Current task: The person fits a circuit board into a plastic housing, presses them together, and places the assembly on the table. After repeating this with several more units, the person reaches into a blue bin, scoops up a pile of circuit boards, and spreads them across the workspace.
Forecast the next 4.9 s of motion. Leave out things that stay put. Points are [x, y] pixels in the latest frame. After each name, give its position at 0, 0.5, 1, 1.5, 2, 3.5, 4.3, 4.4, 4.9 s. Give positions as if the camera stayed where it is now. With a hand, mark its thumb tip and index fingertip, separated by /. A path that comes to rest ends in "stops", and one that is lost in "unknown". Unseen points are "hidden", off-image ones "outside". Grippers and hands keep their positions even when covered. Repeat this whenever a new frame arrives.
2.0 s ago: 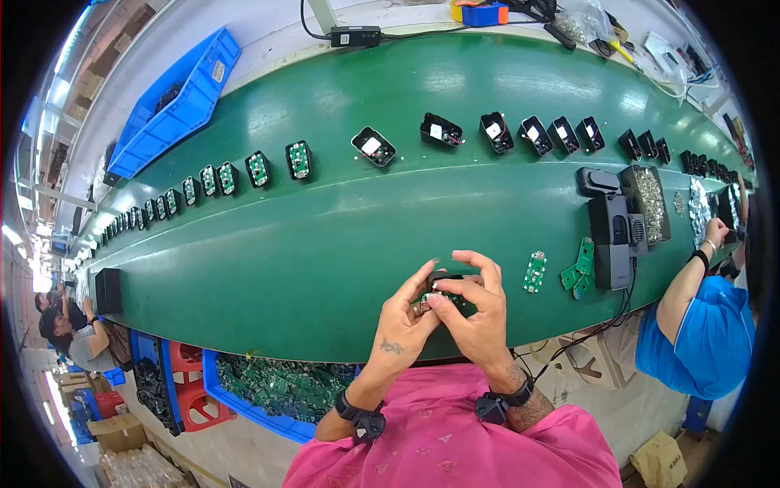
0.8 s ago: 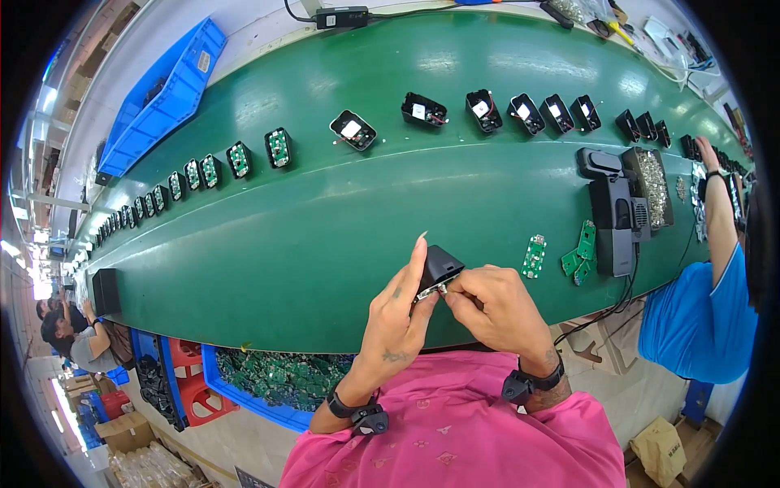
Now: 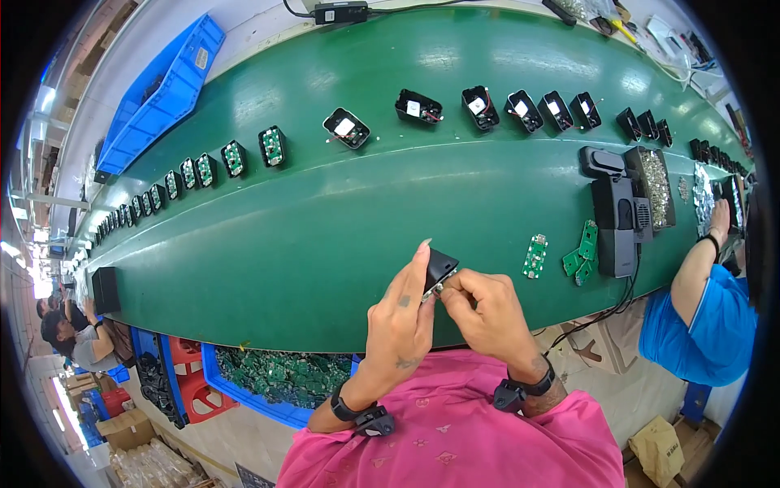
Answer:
black plastic housing: [439, 267] [424, 274] [434, 266] [440, 252] [440, 259] [330, 127] [335, 122] stops
green circuit board: [438, 288] [433, 280] [451, 294] [440, 275] [441, 267] [331, 124] stops
black plastic housing: [346, 128] [346, 128] [346, 128] [346, 128] [346, 128] [448, 234] [471, 224] [497, 250] [499, 261]
left hand: [427, 295]/[422, 241] [426, 298]/[421, 249] [435, 290]/[435, 245] [419, 276]/[424, 232] [431, 259]/[429, 238] [320, 123]/[320, 115] [468, 259]/[452, 204] [475, 279]/[480, 227] [486, 310]/[487, 283]
right hand: [450, 293]/[453, 295] [448, 276]/[456, 281] [460, 268]/[466, 288] [448, 271]/[462, 287] [450, 262]/[452, 242] [432, 254]/[455, 222] [543, 263]/[559, 238] [491, 280]/[504, 255] [495, 290]/[500, 289]

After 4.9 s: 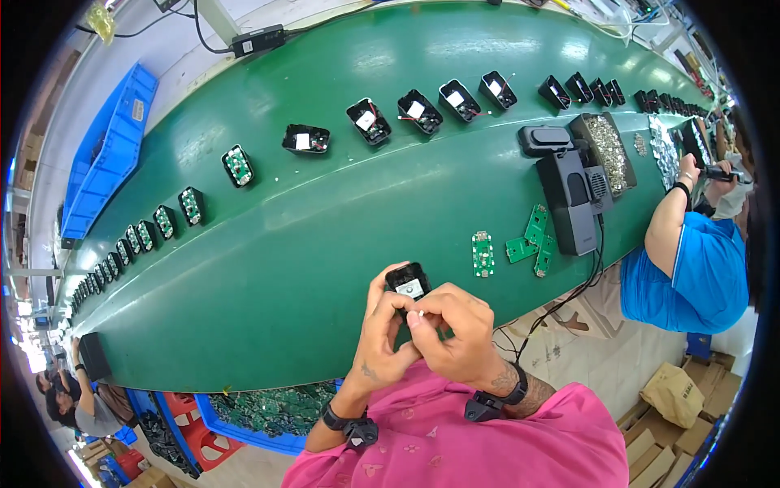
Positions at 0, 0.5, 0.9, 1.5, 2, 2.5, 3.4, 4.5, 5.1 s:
black plastic housing: [408, 285] [390, 298] [394, 303] [414, 322] [402, 306] [407, 298] [388, 289] [384, 278] [399, 281]
green circuit board: [483, 254] [483, 254] [484, 312] [429, 300] [420, 304] [417, 300] [410, 297] [403, 284] [421, 285]
left hand: [419, 331]/[413, 304] [410, 306]/[413, 292] [412, 300]/[419, 306] [430, 311]/[434, 318] [415, 309]/[404, 266] [422, 308]/[411, 269] [402, 307]/[390, 280] [398, 294]/[379, 263] [418, 296]/[410, 258]
right hand: [416, 314]/[420, 312] [469, 294]/[483, 258] [493, 324]/[487, 312] [451, 313]/[452, 309] [446, 310]/[440, 299] [429, 301]/[429, 294] [429, 301]/[433, 299] [424, 288]/[428, 281] [438, 284]/[443, 295]

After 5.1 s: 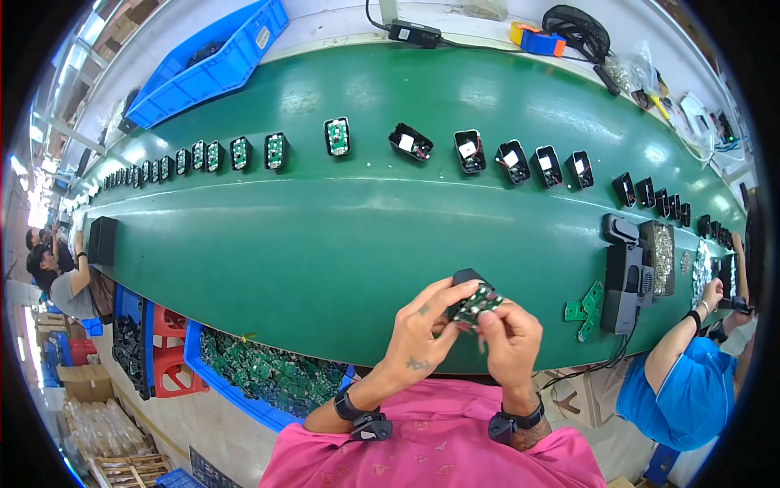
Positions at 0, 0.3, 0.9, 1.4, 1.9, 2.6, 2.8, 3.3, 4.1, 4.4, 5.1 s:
black plastic housing: [468, 290] [472, 286] [469, 290] [433, 258] [369, 158] [398, 138] stops
green circuit board: [475, 306] [470, 313] [467, 297] [432, 261] [369, 157] [398, 137] stops
black plastic housing: [411, 143] [411, 143] [411, 143] [411, 143] [422, 165] [475, 255] [484, 254] [474, 289] [490, 291] [491, 297] [499, 300]
green circuit board: [592, 298] [592, 298] [592, 298] [592, 298] [592, 298] [592, 298] [592, 298] [593, 286] [475, 335] [476, 340] [500, 318]
left hand: [458, 319]/[469, 281] [453, 306]/[467, 274] [459, 295]/[459, 270] [422, 257]/[418, 236] [359, 156]/[358, 140] [456, 298]/[469, 224] [484, 280]/[492, 223] [461, 297]/[483, 266] [496, 328]/[510, 293] [490, 337]/[508, 302] [494, 321]/[505, 312]
right hand: [482, 315]/[481, 327] [476, 315]/[482, 326] [480, 293]/[485, 288] [441, 258]/[437, 231] [433, 185]/[441, 155] [549, 325]/[573, 302] [564, 325]/[587, 305] [591, 297]/[603, 288] [502, 325]/[489, 324] [500, 330]/[491, 331] [524, 309]/[513, 306]

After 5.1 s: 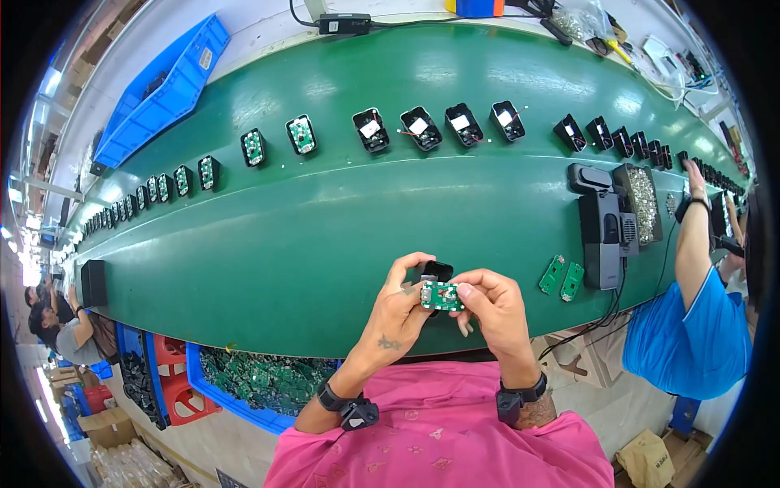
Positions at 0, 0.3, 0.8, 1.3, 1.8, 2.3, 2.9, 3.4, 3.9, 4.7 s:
black plastic housing: [434, 277] [443, 276] [457, 282] [448, 270] [465, 280] [467, 283] [472, 286] [474, 289] [473, 282] [457, 263]
green circuit board: [442, 296] [438, 293] [445, 290] [455, 289] [471, 299] [471, 305] [474, 306] [472, 311] [470, 303] [458, 279]
left hand: [433, 301]/[443, 289] [440, 302]/[434, 251] [453, 296]/[449, 257] [441, 295]/[427, 255] [454, 301]/[447, 270] [456, 307]/[459, 279] [458, 307]/[463, 277] [459, 311]/[471, 284] [459, 306]/[474, 273] [455, 295]/[445, 242]
right hand: [462, 284]/[451, 282] [459, 287]/[462, 275] [455, 291]/[449, 284] [453, 308]/[453, 298] [469, 317]/[474, 316] [477, 318]/[480, 322] [480, 321]/[483, 323] [478, 322]/[484, 325] [476, 317]/[477, 319] [477, 280]/[478, 285]

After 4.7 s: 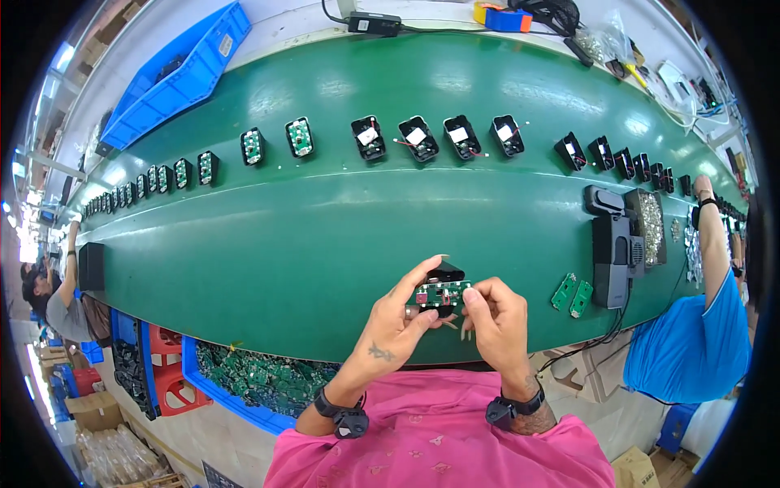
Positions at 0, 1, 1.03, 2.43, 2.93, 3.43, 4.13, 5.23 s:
black plastic housing: [444, 278] [460, 268] [459, 267] [472, 266] [476, 273] [469, 272] [468, 271] [338, 255]
green circuit board: [442, 294] [457, 299] [457, 299] [466, 307] [471, 304] [470, 278] [468, 276] [329, 262]
left hand: [439, 310]/[433, 256] [443, 289]/[457, 258] [442, 288]/[457, 257] [459, 292]/[468, 255] [460, 294]/[469, 255] [457, 288]/[464, 252] [458, 270]/[456, 247] [302, 245]/[319, 219]
right hand: [463, 296]/[464, 301] [467, 297]/[464, 294] [468, 297]/[465, 294] [476, 300]/[476, 313] [479, 307]/[484, 328] [479, 286]/[482, 298] [478, 269]/[477, 235] [390, 152]/[360, 116]

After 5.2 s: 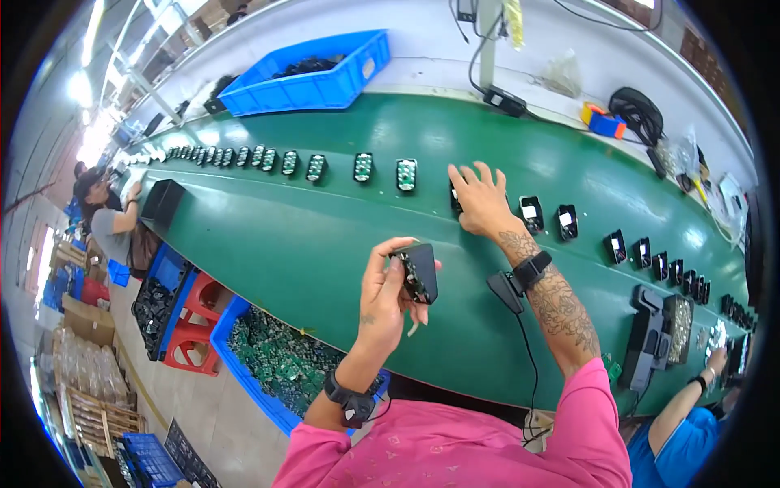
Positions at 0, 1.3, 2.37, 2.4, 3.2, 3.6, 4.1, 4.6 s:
black plastic housing: [416, 272] [459, 219] hidden hidden hidden hidden hidden hidden
green circuit board: [407, 276] [453, 219] hidden hidden hidden hidden hidden hidden
black plastic housing: [459, 196] [504, 308] [531, 310] stops
black plastic housing: [531, 215] [531, 215] [531, 215] [531, 215] [531, 215] [528, 207] [473, 304] [473, 304]
green circuit board: [613, 370] [613, 370] [604, 356] [604, 357] [587, 348] [591, 343] [595, 345] [606, 350]
left hand: [393, 255]/[409, 241] [481, 227]/[451, 214] [496, 276]/[483, 219] [497, 300]/[485, 236] [526, 240]/[524, 188] [519, 224]/[516, 186] [488, 293]/[488, 232] [563, 240]/[567, 194]
right hand: [472, 209]/[456, 172] [499, 334]/[504, 283] [584, 378]/[604, 358] [583, 378]/[604, 358] [571, 368]/[584, 351] [580, 362]/[584, 352] [585, 361]/[585, 355] [584, 362]/[583, 359]

